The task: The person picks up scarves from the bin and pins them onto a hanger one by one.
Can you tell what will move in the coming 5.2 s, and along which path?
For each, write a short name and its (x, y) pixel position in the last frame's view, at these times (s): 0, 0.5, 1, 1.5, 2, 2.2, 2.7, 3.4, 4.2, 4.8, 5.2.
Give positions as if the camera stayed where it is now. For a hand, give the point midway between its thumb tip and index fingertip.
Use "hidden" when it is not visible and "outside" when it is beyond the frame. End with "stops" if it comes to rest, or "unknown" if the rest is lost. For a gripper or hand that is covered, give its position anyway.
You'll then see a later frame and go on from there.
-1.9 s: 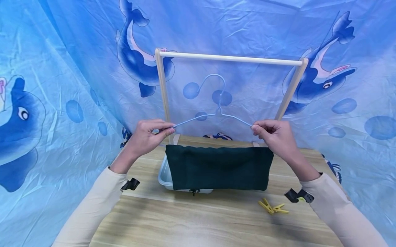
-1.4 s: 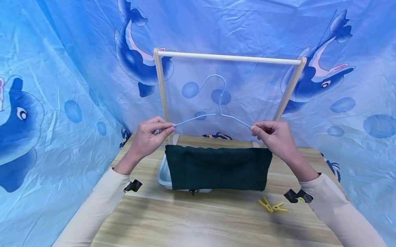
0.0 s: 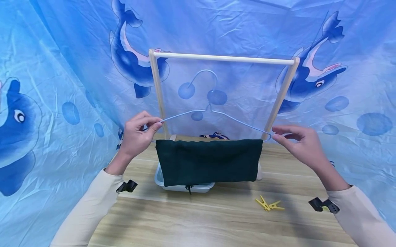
yellow clothespin: (275, 206) (275, 206) (275, 206) (275, 206) (275, 206) (275, 206) (274, 202) (277, 190) (268, 166) (254, 147) (243, 142)
right hand: (272, 134) (280, 155) (277, 181) (273, 197) (272, 204) (273, 203) (274, 206) (277, 192) (266, 165) (254, 149) (241, 142)

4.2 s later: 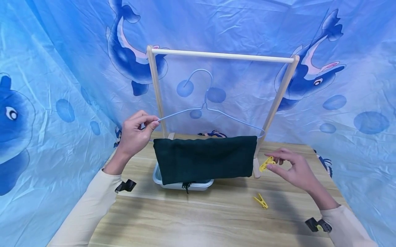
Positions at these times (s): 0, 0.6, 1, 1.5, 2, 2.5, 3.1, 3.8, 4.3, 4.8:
yellow clothespin: (267, 163) (253, 146) (243, 141) (217, 136) (192, 131) (172, 130) (168, 132) (166, 136) stops
right hand: (265, 163) (254, 147) (241, 140) (215, 137) (190, 132) (169, 129) (164, 128) (159, 133) (160, 131) (178, 127)

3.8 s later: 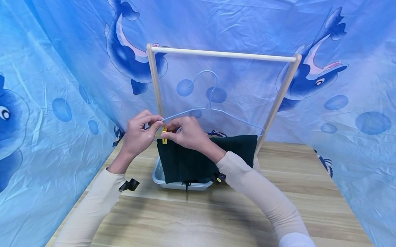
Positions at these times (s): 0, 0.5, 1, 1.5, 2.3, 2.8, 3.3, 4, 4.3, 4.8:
light blue wire hanger: (209, 108) (209, 107) (207, 106) (205, 104) (205, 105) (203, 107) stops
yellow clothespin: (165, 136) (164, 136) (164, 134) (163, 133) (161, 134) (158, 136) (156, 138) (158, 136) stops
yellow clothespin: (262, 203) (262, 203) (262, 203) (262, 203) (262, 203) (262, 203) (262, 203) (260, 204) (260, 204) (259, 191)
left hand: (158, 121) (158, 122) (157, 120) (156, 119) (154, 119) (152, 122) (149, 123) (151, 122) stops
right hand: (158, 133) (159, 131) (177, 127) (209, 127) (243, 162) (251, 185) (252, 199) (252, 200) (251, 201) (253, 191)

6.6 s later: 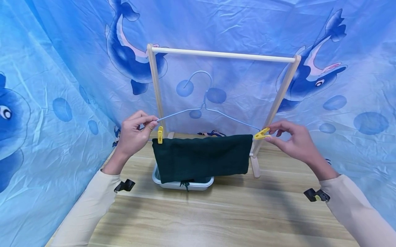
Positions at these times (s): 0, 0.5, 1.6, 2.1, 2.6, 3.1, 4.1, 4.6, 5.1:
light blue wire hanger: (204, 108) (204, 108) (207, 113) (206, 113) (206, 114) (206, 115) stops
yellow clothespin: (262, 134) (255, 134) (251, 137) (251, 137) (251, 141) (249, 143) (252, 141) (252, 141) (253, 146)
right hand: (265, 135) (257, 133) (249, 138) (250, 137) (250, 127) (231, 125) (232, 126) stops

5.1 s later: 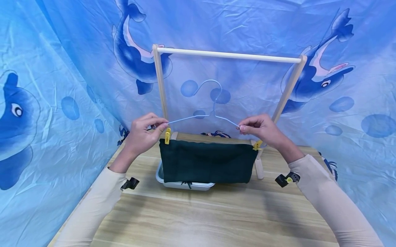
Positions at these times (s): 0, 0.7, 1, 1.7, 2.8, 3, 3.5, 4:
light blue wire hanger: (213, 115) (212, 108) (220, 104) (245, 95) (275, 77) (276, 76) (275, 78) (272, 85)
dark green scarf: (209, 162) (206, 165) (212, 163) (234, 158) (258, 140) (260, 137) (261, 136) (260, 139)
yellow clothespin: (168, 136) (163, 132) (168, 128) (190, 117) (222, 95) (225, 93) (231, 92) (231, 97)
yellow clothespin: (258, 145) (261, 147) (268, 147) (296, 146) (319, 133) (318, 131) (313, 131) (307, 135)
left hand: (163, 125) (156, 118) (153, 113) (152, 106) (164, 105) stops
right hand: (237, 128) (240, 123) (247, 121) (275, 116) (301, 99) (301, 97) (298, 98) (294, 104)

